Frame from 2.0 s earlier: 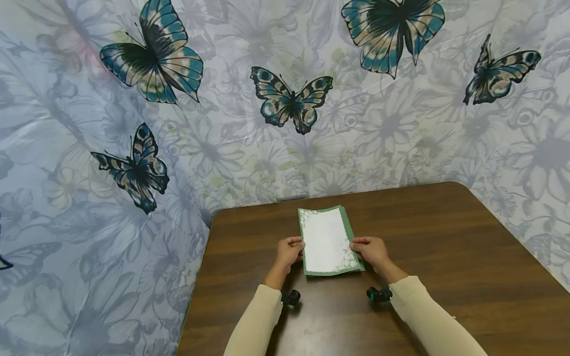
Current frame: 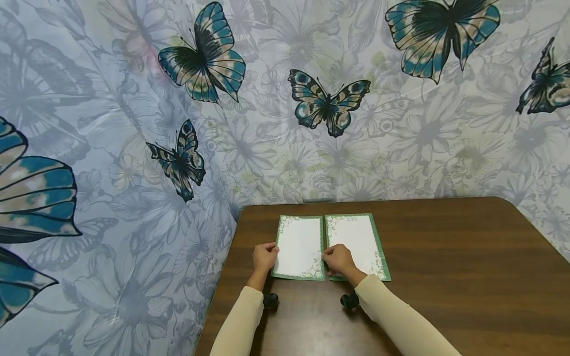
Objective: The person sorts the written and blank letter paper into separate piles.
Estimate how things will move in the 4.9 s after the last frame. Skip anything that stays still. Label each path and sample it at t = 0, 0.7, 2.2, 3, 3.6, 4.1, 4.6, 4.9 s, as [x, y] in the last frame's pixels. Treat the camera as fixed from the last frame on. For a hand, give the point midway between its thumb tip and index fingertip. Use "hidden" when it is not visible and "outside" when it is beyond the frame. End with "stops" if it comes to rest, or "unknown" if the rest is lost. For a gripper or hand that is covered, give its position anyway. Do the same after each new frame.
left hand: [276, 248] [279, 246] [327, 245] [321, 258] [330, 248] [332, 246] stops
right hand: [322, 257] [356, 245] [385, 252] stops

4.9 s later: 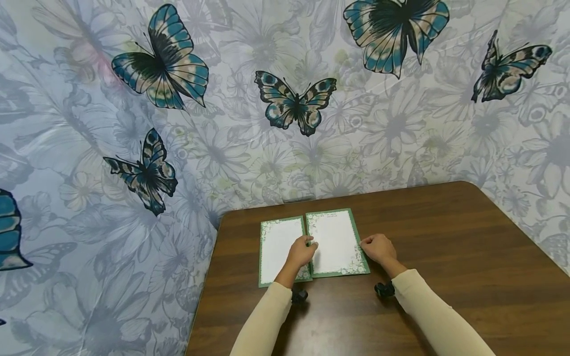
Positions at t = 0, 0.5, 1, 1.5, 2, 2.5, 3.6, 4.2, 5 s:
green-bordered letter paper: [335, 241] [336, 241] [338, 239] [366, 233] [395, 241] [400, 242] stops
left hand: [315, 241] [314, 236] [315, 236] [341, 230] [369, 236] [373, 237] [368, 234] [327, 227] [307, 233]
right hand: [364, 246] [363, 244] [363, 239] [393, 234] [423, 240] [430, 242] [431, 241] unknown

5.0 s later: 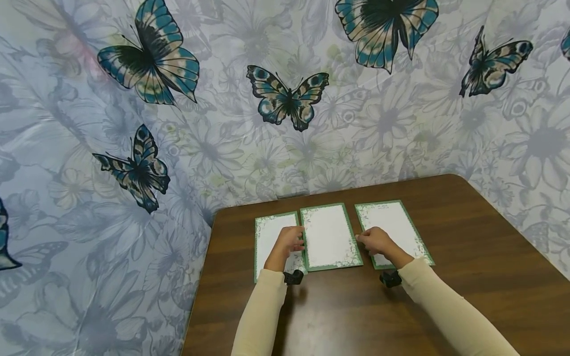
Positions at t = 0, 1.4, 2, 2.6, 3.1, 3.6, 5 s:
green-bordered letter paper: [330, 236] [332, 234] [334, 229] [330, 232] [330, 229] [330, 229] [280, 232]
left hand: [301, 228] [308, 227] [308, 226] [305, 229] [305, 233] [305, 232] [257, 240]
right hand: [359, 241] [356, 240] [359, 230] [354, 230] [353, 230] [355, 230] [304, 232]

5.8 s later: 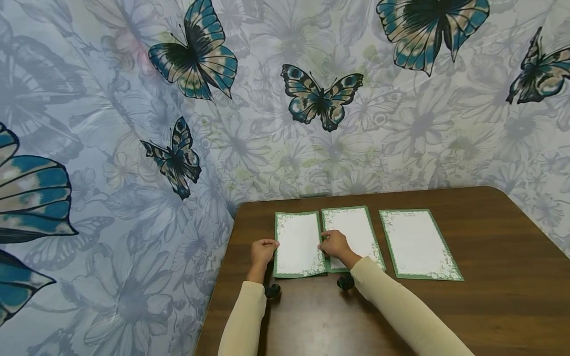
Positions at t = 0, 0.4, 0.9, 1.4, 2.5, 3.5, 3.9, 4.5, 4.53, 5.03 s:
green-bordered letter paper: [351, 238] [351, 238] [351, 238] [351, 238] [354, 240] [362, 235] [387, 234] [418, 237] [419, 237] [421, 240]
left hand: [277, 244] [275, 243] [272, 241] [271, 241] [327, 236] [336, 233] [360, 232] [391, 235] [392, 235] [396, 238]
right hand: [320, 242] [320, 243] [319, 243] [323, 242] [380, 237] [387, 232] [415, 230] [449, 236] [450, 236] [451, 241]

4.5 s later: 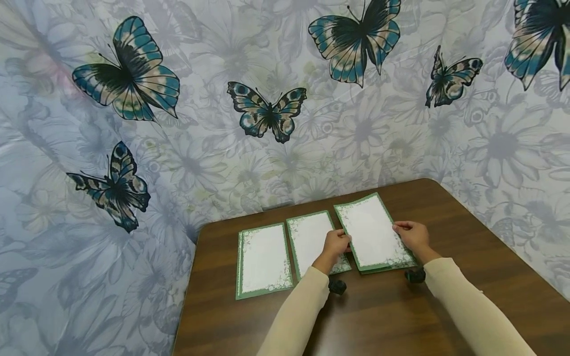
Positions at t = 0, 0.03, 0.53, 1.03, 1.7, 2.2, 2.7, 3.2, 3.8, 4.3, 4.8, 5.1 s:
green-bordered letter paper: [315, 243] [315, 243] [315, 243] [315, 243] [315, 243] [315, 243] [315, 243] [314, 243] [315, 235] [289, 238] [262, 252] [262, 255]
left hand: [349, 234] [349, 234] [353, 236] [353, 236] [342, 234] [291, 232] [287, 236] [288, 238] [286, 238] [268, 248] [238, 253] [238, 255]
right hand: [396, 227] [397, 227] [398, 231] [399, 235] [398, 231] [350, 230] [338, 235] [335, 232] [336, 230] [311, 234] [286, 250] [284, 253]

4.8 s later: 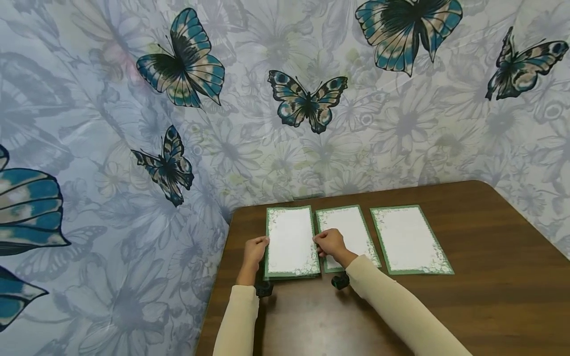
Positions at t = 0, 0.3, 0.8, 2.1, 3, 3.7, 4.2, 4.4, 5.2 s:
green-bordered letter paper: [346, 237] [346, 237] [346, 237] [346, 237] [346, 237] [349, 230] [367, 228] [386, 229] [404, 236]
left hand: [268, 239] [269, 240] [269, 246] [315, 233] [322, 233] [320, 231] [344, 232] [364, 233] [386, 237]
right hand: [314, 241] [312, 244] [313, 249] [374, 232] [372, 232] [371, 228] [395, 225] [417, 227] [440, 239]

